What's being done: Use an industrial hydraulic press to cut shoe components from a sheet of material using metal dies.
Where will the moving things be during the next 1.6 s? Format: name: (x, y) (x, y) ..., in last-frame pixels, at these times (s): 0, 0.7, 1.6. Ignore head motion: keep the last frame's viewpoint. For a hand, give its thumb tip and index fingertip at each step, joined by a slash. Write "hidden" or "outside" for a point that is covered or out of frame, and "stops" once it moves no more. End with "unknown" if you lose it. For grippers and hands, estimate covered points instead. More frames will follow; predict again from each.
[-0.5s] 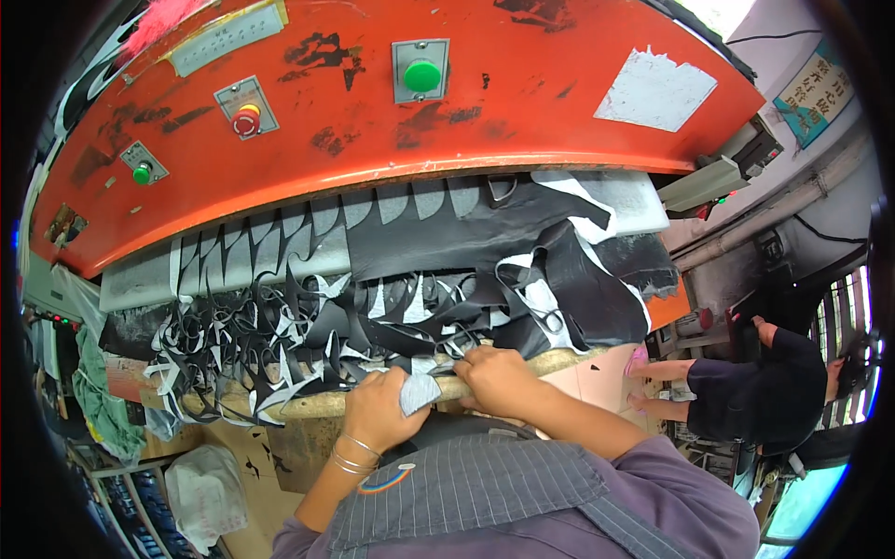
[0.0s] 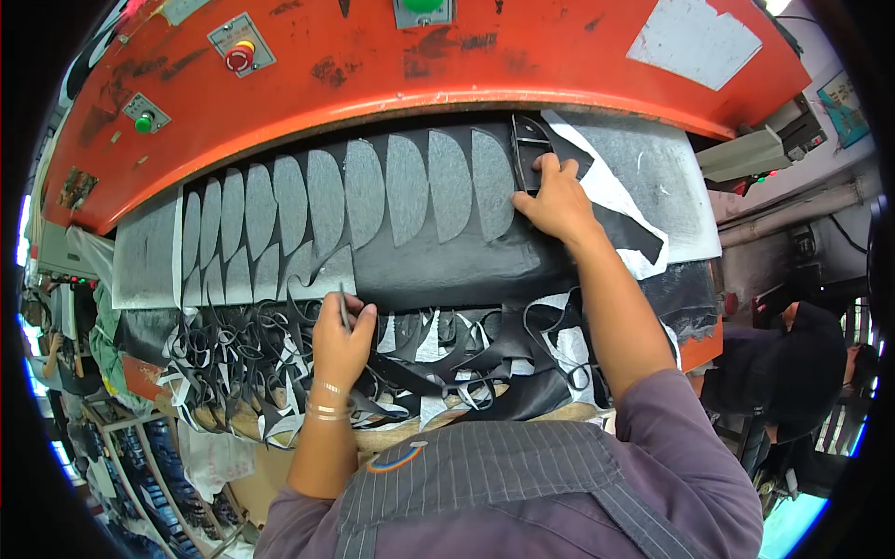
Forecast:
curved metal cutting die: (530, 151) (573, 229) (579, 224)
stack of grey cut shoe pieces: (344, 310) (339, 265) (531, 240)
left hand: (373, 312)/(357, 311) (364, 268)/(349, 252) (570, 276)/(535, 236)
right hand: (515, 198)/(545, 171) (590, 256)/(570, 225) (593, 274)/(594, 222)

